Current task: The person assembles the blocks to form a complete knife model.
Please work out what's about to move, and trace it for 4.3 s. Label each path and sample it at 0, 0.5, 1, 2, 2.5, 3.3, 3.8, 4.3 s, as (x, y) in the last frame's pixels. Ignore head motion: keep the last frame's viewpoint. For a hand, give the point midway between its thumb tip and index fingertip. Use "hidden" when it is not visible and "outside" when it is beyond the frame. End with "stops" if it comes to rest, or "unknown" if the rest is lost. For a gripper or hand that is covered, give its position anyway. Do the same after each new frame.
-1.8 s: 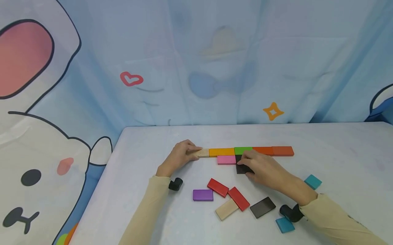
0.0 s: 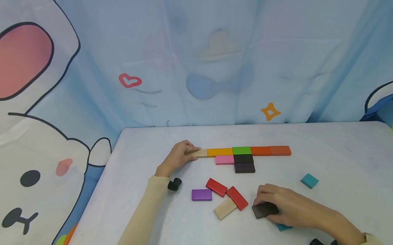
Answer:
black rectangular block: (265, 209) (249, 176) (227, 164) (226, 169) stops
right hand: (268, 212) (253, 177) (233, 164) (232, 169) (232, 168) (236, 171) (238, 190) (241, 197)

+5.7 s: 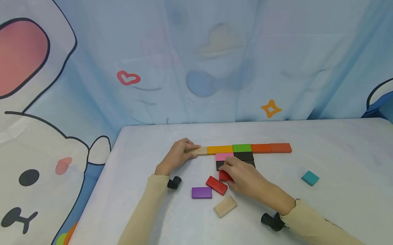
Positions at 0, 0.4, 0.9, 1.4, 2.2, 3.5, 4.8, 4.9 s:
left hand: (209, 150) (209, 150) (209, 151) (209, 151) (209, 150) (237, 164) stops
right hand: (234, 174) (233, 174) (232, 174) (233, 176) (234, 175) (299, 173) (231, 188) (231, 188)

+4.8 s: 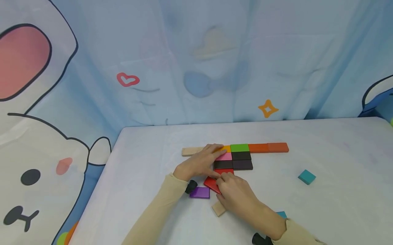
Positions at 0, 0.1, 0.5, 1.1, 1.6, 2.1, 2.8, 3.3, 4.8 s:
red rectangular block: (214, 186) (215, 185) (225, 188) (239, 189) (244, 186) (245, 175) stops
right hand: (229, 188) (229, 187) (239, 188) (247, 190) (249, 187) (251, 175) (248, 173) (248, 174) (217, 192)

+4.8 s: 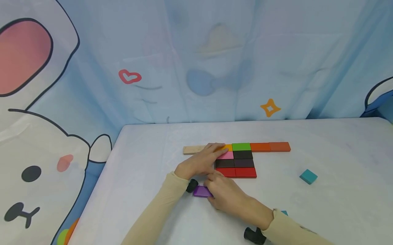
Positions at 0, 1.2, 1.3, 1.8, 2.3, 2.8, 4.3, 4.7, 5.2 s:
purple rectangular block: (203, 191) (214, 195) (219, 194) (270, 169) (267, 158) (263, 158) (260, 156) stops
left hand: (235, 160) (236, 161) (236, 161) (237, 163) (237, 163) (237, 163) (237, 163) (237, 163) (245, 162)
right hand: (218, 191) (223, 194) (228, 194) (274, 170) (273, 159) (268, 158) (266, 155) (262, 159) (245, 193)

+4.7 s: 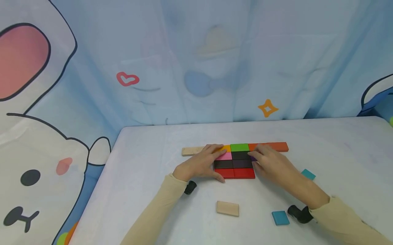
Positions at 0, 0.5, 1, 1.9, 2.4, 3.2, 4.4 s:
plain wooden block: (228, 208) (228, 208) (227, 208) (273, 175) (264, 165) (262, 166) (261, 164)
left hand: (236, 164) (244, 162) (254, 163) stops
right hand: (260, 159) (244, 194) (233, 209) (276, 175) (269, 165) (268, 166) (266, 164)

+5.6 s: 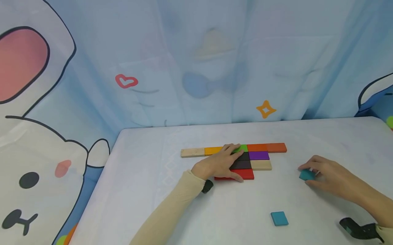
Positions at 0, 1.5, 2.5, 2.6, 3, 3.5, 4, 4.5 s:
teal square block: (307, 175) (274, 156) stops
teal square block: (279, 218) (279, 218) (279, 218) (279, 218) (278, 214) (269, 188) (261, 175) (259, 174)
right hand: (309, 176) (279, 157) (276, 212) (278, 218) (279, 216) (272, 190) (265, 176) (264, 174)

